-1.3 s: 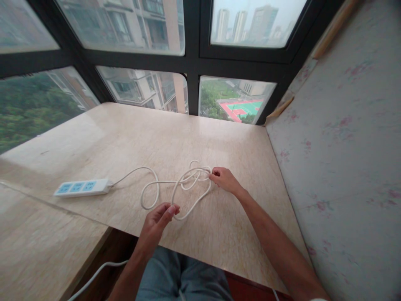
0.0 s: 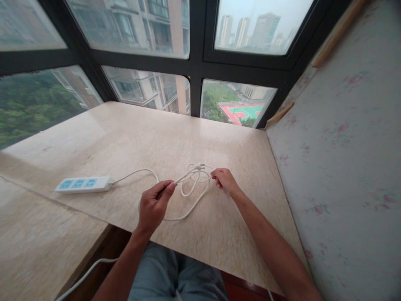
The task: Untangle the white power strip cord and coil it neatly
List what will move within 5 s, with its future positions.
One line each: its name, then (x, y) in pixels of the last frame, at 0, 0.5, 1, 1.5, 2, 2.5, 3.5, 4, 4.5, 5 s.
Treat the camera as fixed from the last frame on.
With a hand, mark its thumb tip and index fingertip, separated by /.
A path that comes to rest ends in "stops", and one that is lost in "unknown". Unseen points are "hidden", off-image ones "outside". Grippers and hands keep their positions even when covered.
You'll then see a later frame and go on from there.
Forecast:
white power strip with cord: (193, 177) (193, 176) (180, 178) (198, 177) (193, 178) (190, 170) (190, 170) (187, 179) (189, 175) (194, 177)
left hand: (174, 185)/(175, 185) (131, 174)/(141, 180) (203, 166)/(205, 170) (192, 180)/(192, 176) (171, 188)/(175, 186) (166, 186)/(168, 186) (148, 187)/(149, 183) (161, 201)/(160, 200) (188, 172)/(190, 173) (195, 176)/(198, 177)
right hand: (212, 173)/(214, 178) (214, 168)/(217, 178) (222, 204)/(215, 207) (241, 153)/(238, 157) (254, 148)/(251, 149) (250, 157)/(251, 154) (228, 158)/(229, 158) (221, 163)/(220, 161) (208, 172)/(203, 168) (196, 176)/(197, 184)

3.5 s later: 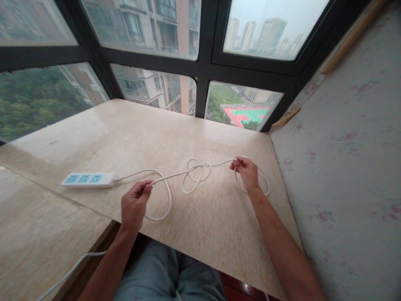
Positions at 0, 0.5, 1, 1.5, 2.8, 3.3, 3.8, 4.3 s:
white power strip with cord: (194, 171) (191, 179) (193, 175) (198, 177) (198, 184) (205, 183) (206, 186) (199, 185)
left hand: (153, 185)/(153, 182) (165, 200)/(164, 198) (193, 172)/(194, 173) (199, 177)/(201, 177) (191, 184)/(192, 183) (204, 177)/(202, 180) (201, 193)/(201, 193) (200, 194)/(197, 187)
right hand: (232, 160)/(233, 160) (226, 164)/(225, 162) (212, 173)/(208, 169) (200, 176)/(201, 185) (210, 185)/(209, 189) (213, 185)/(210, 188) (219, 180)/(218, 187) (212, 182)/(212, 189)

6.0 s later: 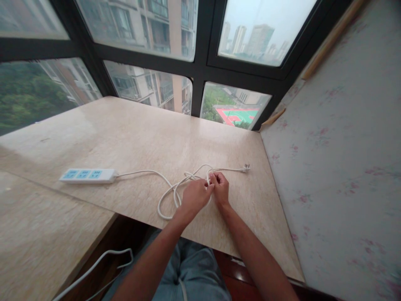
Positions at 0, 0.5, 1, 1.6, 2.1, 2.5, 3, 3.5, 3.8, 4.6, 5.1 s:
white power strip with cord: (193, 176) (193, 178) (185, 179) (180, 180) (166, 193) (193, 186) (195, 174) (187, 179) (185, 177) (177, 172) (187, 163)
left hand: (212, 185)/(207, 189) (193, 230)/(194, 231) (131, 227)/(130, 226) (165, 166)/(163, 165) (248, 203)/(252, 203) (179, 195)/(181, 184) (164, 185)/(167, 184) (132, 185)/(135, 186) (117, 180)/(114, 180) (121, 162)/(122, 162) (158, 169)/(146, 158)
right hand: (211, 174)/(211, 180) (214, 172)/(212, 178) (215, 171)/(213, 177) (211, 180)/(214, 172) (211, 178)/(205, 171) (237, 152)/(230, 153) (262, 145)/(263, 144) (262, 160)/(262, 159) (259, 170)/(262, 170) (249, 176)/(252, 166) (213, 187)/(206, 184)

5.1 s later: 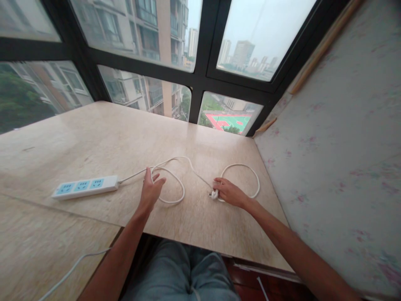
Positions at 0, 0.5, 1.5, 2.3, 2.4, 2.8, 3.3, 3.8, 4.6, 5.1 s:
white power strip with cord: (193, 170) (207, 164) (213, 186) (215, 194) (216, 193) (218, 192) (215, 190) (212, 187) (220, 197) (217, 192)
left hand: (165, 178)/(151, 166) (162, 170)/(162, 155) (210, 184)/(200, 177) (216, 181)/(214, 185) (217, 180)/(216, 186) (220, 178)/(218, 184) (221, 178)/(219, 184) (213, 175)/(212, 177) (213, 177)/(220, 183) (211, 171)/(224, 192)
right hand: (219, 192)/(211, 190) (233, 179)/(233, 178) (246, 185)/(237, 185) (228, 182)/(223, 182) (227, 182)/(221, 182) (225, 183)/(219, 188) (222, 179)/(218, 174) (227, 176)/(222, 178) (233, 181)/(226, 184) (222, 182)/(215, 183)

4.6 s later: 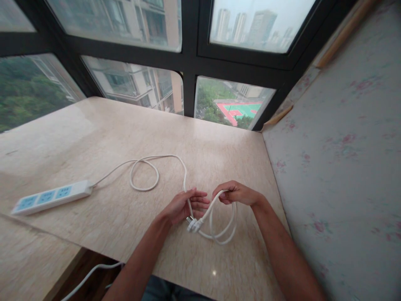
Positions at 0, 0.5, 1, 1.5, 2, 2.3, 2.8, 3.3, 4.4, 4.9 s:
white power strip with cord: (202, 217) (198, 210) (201, 207) (187, 206) (168, 198) (158, 191) (174, 185) (178, 176) (182, 174) (186, 184)
left hand: (197, 189)/(206, 196) (195, 181)/(208, 211) (199, 185)/(207, 215) (191, 203)/(180, 221) (157, 196)/(145, 217) (140, 192)/(133, 214) (144, 161)/(142, 186) (152, 165)/(158, 184) (159, 172)/(176, 183) (181, 185)/(183, 181)
right hand: (218, 198)/(211, 200) (207, 196)/(197, 199) (203, 185)/(194, 177) (202, 188)/(201, 189) (204, 184)/(202, 185) (206, 181)/(203, 183) (210, 169)/(207, 176) (207, 176)/(200, 176) (203, 185)/(201, 171) (217, 175)/(205, 174)

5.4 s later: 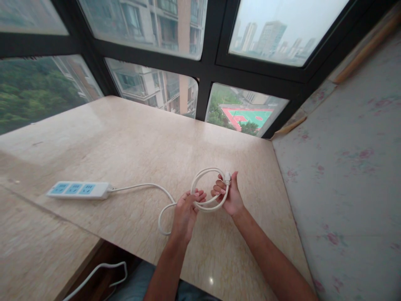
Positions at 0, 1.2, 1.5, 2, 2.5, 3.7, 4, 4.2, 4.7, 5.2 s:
white power strip with cord: (207, 191) (216, 207) (218, 209) (219, 195) (219, 197) (234, 215) (226, 217) (230, 215) (234, 205) (240, 196)
left hand: (199, 195)/(197, 191) (208, 190)/(205, 202) (206, 195)/(209, 193) (194, 207)/(191, 201) (171, 216)/(184, 217) (195, 195)/(191, 181) (195, 195)/(192, 185) (197, 199)/(194, 187) (196, 215)/(189, 216) (203, 219)/(203, 215)
right hand: (235, 172)/(222, 179) (226, 196)/(221, 194) (223, 197)/(228, 197) (230, 174)/(231, 181) (236, 172)/(235, 179) (242, 190)/(242, 200) (232, 194)/(234, 204) (236, 189)/(238, 199) (250, 173)/(250, 188) (259, 169)/(261, 180)

